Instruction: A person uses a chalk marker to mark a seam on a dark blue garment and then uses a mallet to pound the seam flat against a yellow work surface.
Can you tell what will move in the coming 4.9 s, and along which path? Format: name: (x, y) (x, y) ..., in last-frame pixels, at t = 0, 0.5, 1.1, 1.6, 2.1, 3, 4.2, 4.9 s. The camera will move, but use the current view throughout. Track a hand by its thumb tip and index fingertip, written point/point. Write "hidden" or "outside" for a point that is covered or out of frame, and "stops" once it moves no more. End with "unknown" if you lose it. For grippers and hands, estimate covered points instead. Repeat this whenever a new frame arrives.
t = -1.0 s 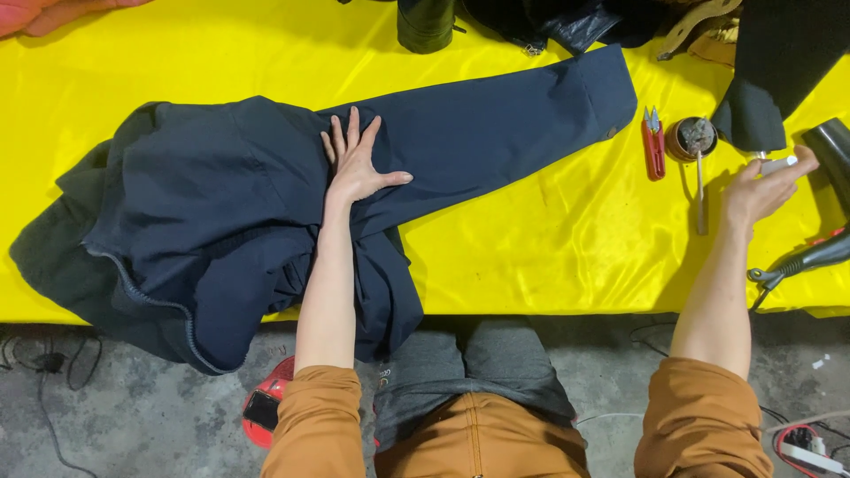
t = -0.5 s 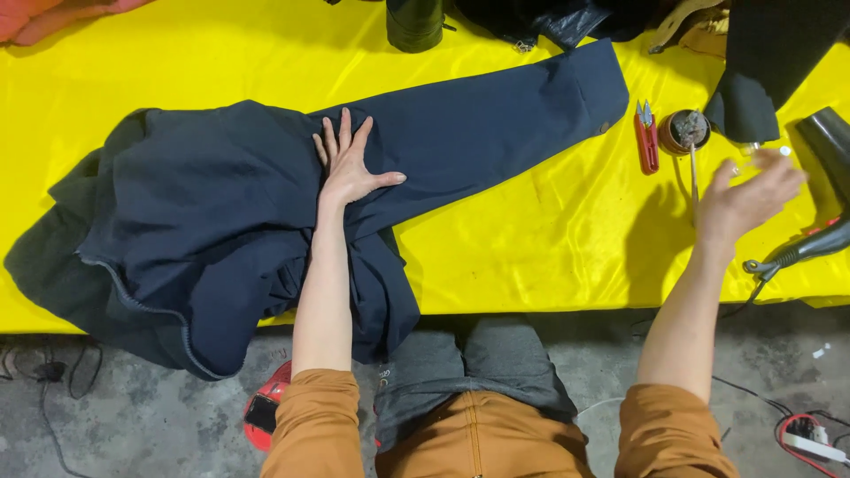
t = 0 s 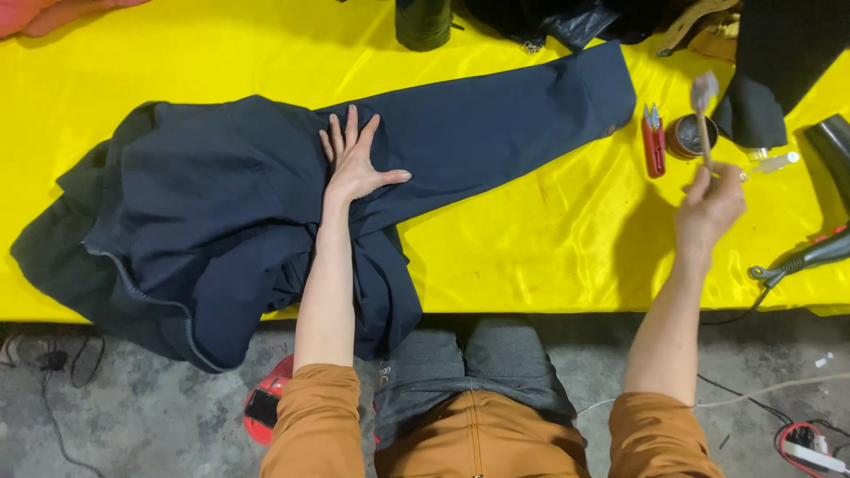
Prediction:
wooden stick mallet with gray padded head: (703, 127) (622, 86) (722, 154) (710, 159) (707, 164) (715, 157) (700, 123) (500, 114)
right hand: (707, 167)/(705, 166) (631, 139)/(632, 123) (732, 184)/(734, 169) (723, 186)/(724, 169) (719, 189)/(715, 181) (724, 182)/(722, 174) (707, 159)/(706, 149) (518, 138)/(516, 131)

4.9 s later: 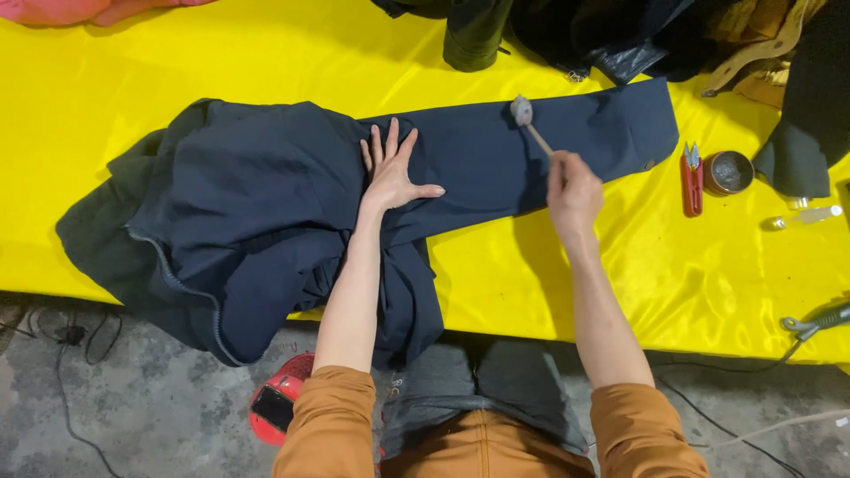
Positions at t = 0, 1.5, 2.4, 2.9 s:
wooden stick mallet with gray padded head: (539, 139) (559, 164) (553, 191) (542, 178)
right hand: (556, 165)/(555, 157) (562, 198)/(564, 182) (558, 228)/(557, 210) (551, 213)/(551, 199)

